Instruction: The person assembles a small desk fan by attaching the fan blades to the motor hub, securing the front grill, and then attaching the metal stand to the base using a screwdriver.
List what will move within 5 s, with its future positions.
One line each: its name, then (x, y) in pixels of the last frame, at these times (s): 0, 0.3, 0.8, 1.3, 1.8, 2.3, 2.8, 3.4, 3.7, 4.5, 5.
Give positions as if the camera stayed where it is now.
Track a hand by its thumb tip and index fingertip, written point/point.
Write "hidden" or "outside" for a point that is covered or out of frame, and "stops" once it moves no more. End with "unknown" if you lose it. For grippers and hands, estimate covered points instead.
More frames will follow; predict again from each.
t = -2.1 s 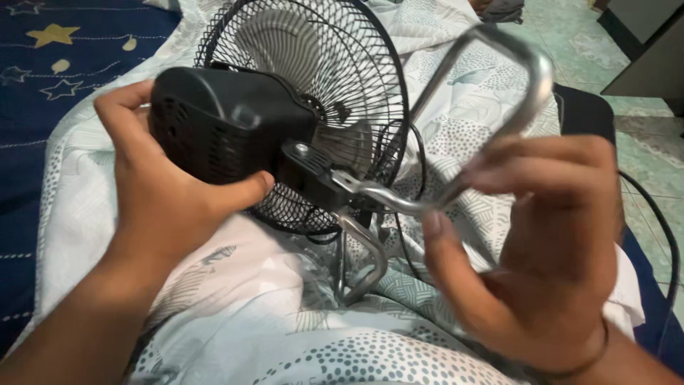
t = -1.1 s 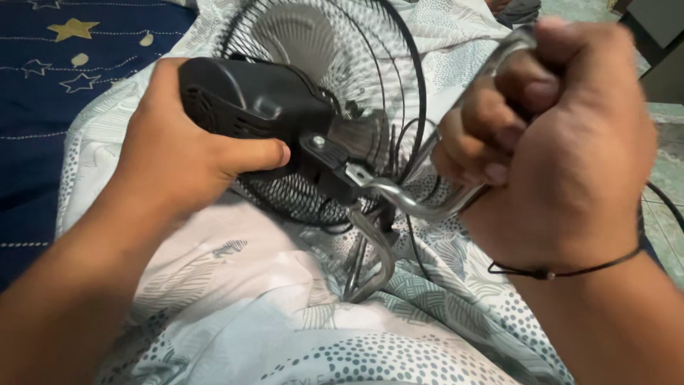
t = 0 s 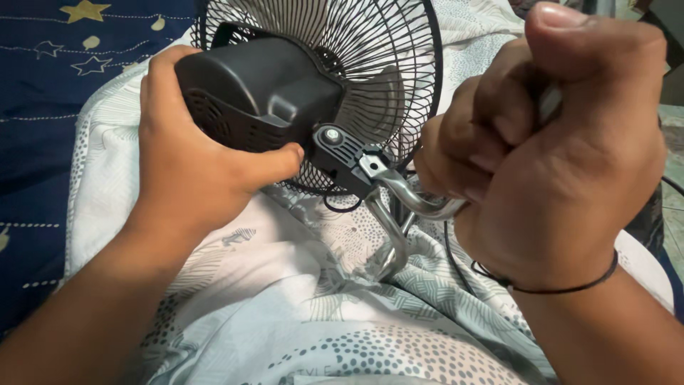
black desk fan: (310, 91) (316, 93) (334, 106) (349, 107) (352, 112) (251, 51) (279, 97) (278, 98) (278, 97) (278, 93) (276, 100)
chrome tube fan stand: (454, 205) (469, 216) (518, 237) (514, 301) (506, 329) (408, 187) (452, 334) (449, 318) (447, 314) (399, 302) (433, 294)
left hand: (294, 149)/(207, 60) (298, 163)/(215, 68) (321, 177)/(235, 86) (325, 192)/(250, 74) (333, 205)/(252, 76) (227, 132)/(135, 9) (254, 183)/(177, 75) (249, 180)/(170, 74) (250, 178)/(172, 71) stops
right hand: (586, 14)/(542, 136) (593, 35)/(527, 158) (478, 187)/(449, 189) (415, 216)/(418, 244) (405, 221)/(374, 254) (294, 144)/(291, 185) (475, 288)/(446, 253) (375, 107)/(378, 102) (380, 111)/(386, 108) (377, 80)/(382, 82) (472, 59)/(481, 70)

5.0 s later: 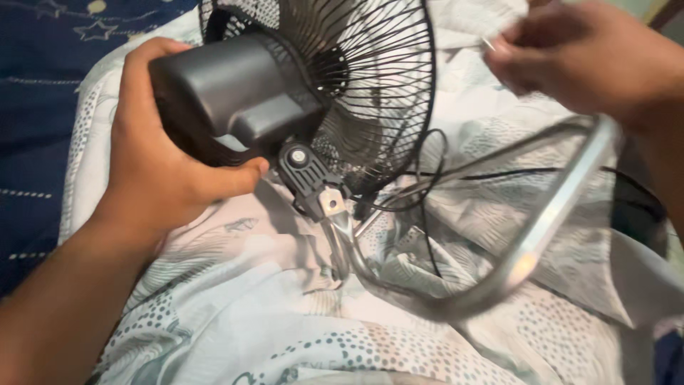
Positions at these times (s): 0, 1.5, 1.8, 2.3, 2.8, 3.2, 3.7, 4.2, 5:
black desk fan: (299, 91) (300, 94) (302, 97) (307, 99) (302, 99) (300, 85) (300, 102) (295, 111) (353, 118)
chrome tube fan stand: (449, 308) (461, 312) (462, 314) (464, 327) (462, 322) (460, 330) (454, 352) outside outside
small silver bolt: (488, 44) (367, 190) (382, 200) hidden hidden hidden (346, 246) (360, 245) (397, 285)
small metal nut: hidden hidden hidden (252, 286) (175, 306) (191, 328) stops
left hand: (261, 167)/(187, 53) (260, 187)/(178, 71) (263, 188)/(183, 69) (268, 188)/(187, 66) (257, 193)/(178, 69) (258, 199)/(184, 70) (253, 204)/(177, 65) (263, 219)/(160, 85) (300, 241)/(199, 94)
right hand: (502, 63)/(509, 76) (377, 201)/(362, 191) (375, 212)/(357, 200) (250, 325)/(236, 301) (179, 331)/(173, 306) (297, 222)/(283, 209) (347, 258)/(355, 240) (348, 256)/(365, 252) (392, 308)/(400, 288)

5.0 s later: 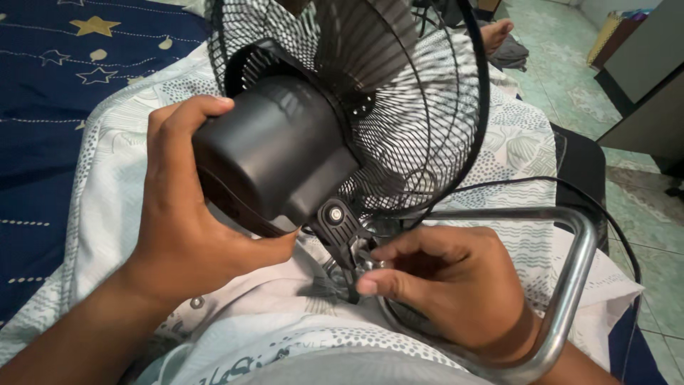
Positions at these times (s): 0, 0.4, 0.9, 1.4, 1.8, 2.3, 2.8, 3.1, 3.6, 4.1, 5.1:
black desk fan: (331, 123) (337, 125) (344, 125) (343, 115) (335, 52) (324, 65) (278, 62) (260, 101) (268, 121) (258, 126) (273, 100)
chrome tube fan stand: (502, 372) (505, 373) (503, 372) (502, 347) (448, 140) (436, 133) (422, 164) (399, 223) (348, 211) (349, 221) (349, 228)
small metal nut: (197, 303) (197, 303) (197, 303) (197, 303) (197, 303) (197, 303) (197, 303) (197, 303) (197, 303) (249, 242) (347, 130)
left hand: (292, 227)/(221, 102) (296, 227)/(234, 101) (301, 228)/(241, 101) (305, 205)/(244, 80) (304, 80)/outside (305, 87)/outside (354, 49)/(311, 40) (353, 97)/(317, 78) (363, 73)/(313, 43) (211, 314)/(215, 298) (341, 138)/(338, 122)
right hand: (371, 282)/(377, 268) (393, 257)/(382, 258) (373, 255)/(349, 262) (372, 232)/(344, 245) (391, 97)/(393, 117) (390, 136)/(383, 114) (417, 50)/(414, 66) (400, 126)/(378, 139) (384, 130)/(381, 145) (388, 138)/(376, 153) (384, 137)/(374, 153)

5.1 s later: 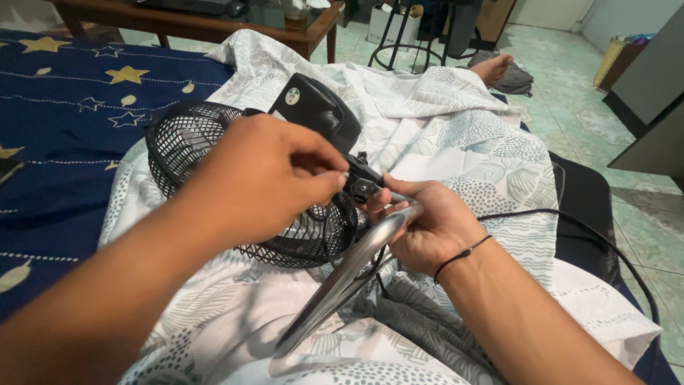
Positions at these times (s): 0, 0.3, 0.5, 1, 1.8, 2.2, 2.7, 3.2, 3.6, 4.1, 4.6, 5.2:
black desk fan: (280, 144) (268, 160) (268, 160) (264, 160) (267, 159) (266, 158) (266, 159) (271, 179) (282, 179) (341, 92) (332, 151) (331, 151)
chrome tube fan stand: (353, 262) (350, 262) (350, 263) (346, 264) (344, 264) (344, 265) (339, 269) (341, 285) (338, 277) (457, 140) (411, 254) (415, 261)
small metal nut: (345, 174) (361, 191) (363, 191) hidden hidden hidden hidden (351, 207) (348, 204) hidden hidden hidden
left hand: (340, 182)/(337, 167) (351, 191)/(358, 180) (356, 191)/(360, 180) (359, 189)/(350, 196) (379, 185)/(372, 155) (378, 190)/(371, 154) (365, 191)/(349, 151) (326, 182)/(303, 150) (332, 157)/(293, 118) (326, 97)/(305, 34) (300, 205)/(234, 119) (358, 225)/(356, 236)
right hand: (385, 174)/(375, 189) (388, 175)/(377, 190) (389, 174)/(377, 188) (387, 175)/(375, 190) (388, 175)/(374, 188) (387, 176)/(372, 189) (385, 180)/(373, 195) (401, 221)/(372, 242) (390, 216)/(376, 229) (404, 184)/(452, 135) (361, 292)/(380, 253) (393, 256)/(387, 253)

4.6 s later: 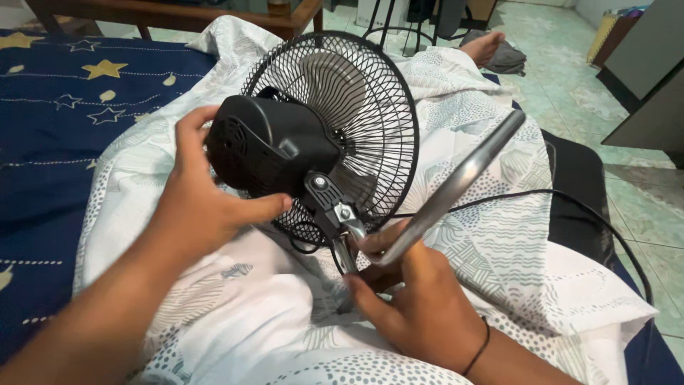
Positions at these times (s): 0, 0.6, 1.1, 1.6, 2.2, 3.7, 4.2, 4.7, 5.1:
black desk fan: (315, 139) (315, 140) (311, 141) (306, 138) (303, 125) (299, 122) (291, 119) (330, 122) (322, 123)
chrome tube fan stand: (401, 244) (406, 251) (405, 244) (404, 244) (408, 249) (398, 321) (385, 301) (430, 340) (426, 335)
small silver bolt: (344, 213) hidden hidden hidden (328, 215) (324, 233) (323, 228) (359, 249) (351, 246)
black-handled screwdriver: hidden hidden hidden hidden (629, 246) (412, 233) (375, 227) (426, 250) (425, 244)
left hand: (284, 197)/(210, 109) (346, 216)/(344, 227) (333, 217)/(344, 230) (331, 221)/(339, 217) (326, 218)/(334, 193) (327, 253)/(329, 200) (325, 247)/(327, 206) (364, 268)/(351, 232) (357, 264)/(350, 224)
right hand: (350, 285)/(369, 244) (383, 246)/(378, 244) (340, 247)/(366, 249) (376, 235)/(382, 244) (573, 248)/(548, 246) (426, 261)/(413, 226) (365, 260)/(351, 235) (428, 282)/(440, 249) (436, 264)/(466, 244)

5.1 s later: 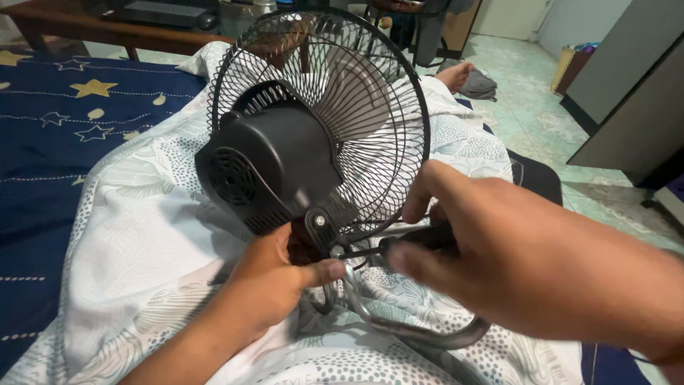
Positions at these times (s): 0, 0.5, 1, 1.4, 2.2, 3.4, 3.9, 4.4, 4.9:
black desk fan: (310, 141) (291, 139) (299, 138) (323, 138) (361, 130) (335, 153) (335, 159) (335, 162) (332, 165)
chrome tube fan stand: (406, 332) (378, 300) (384, 296) (410, 324) (411, 305) (318, 304) (314, 309) (308, 312) (302, 316)
small silver bolt: (337, 252) (326, 237) (333, 235) (348, 249) (374, 238) hidden hidden hidden hidden
black-handled screwdriver: (401, 244) (391, 235) (390, 231) (394, 241) (448, 244) (381, 253) (372, 262) (365, 263) (360, 266)
left hand: (343, 268)/(335, 232) (335, 253)/(331, 211) (342, 252)/(335, 215) (360, 262)/(343, 227) (365, 248)/(376, 214) (306, 249)/(329, 209) (306, 248)/(326, 213) (297, 227)/(311, 205) (292, 226)/(298, 211)
right hand: (411, 260)/(436, 243) (392, 258)/(416, 232) (397, 252)/(428, 247) (405, 237)/(452, 250) (451, 261)/(467, 264) (383, 270)/(385, 247) (382, 259)/(372, 290) (368, 273)/(392, 276) (366, 278)/(389, 284)

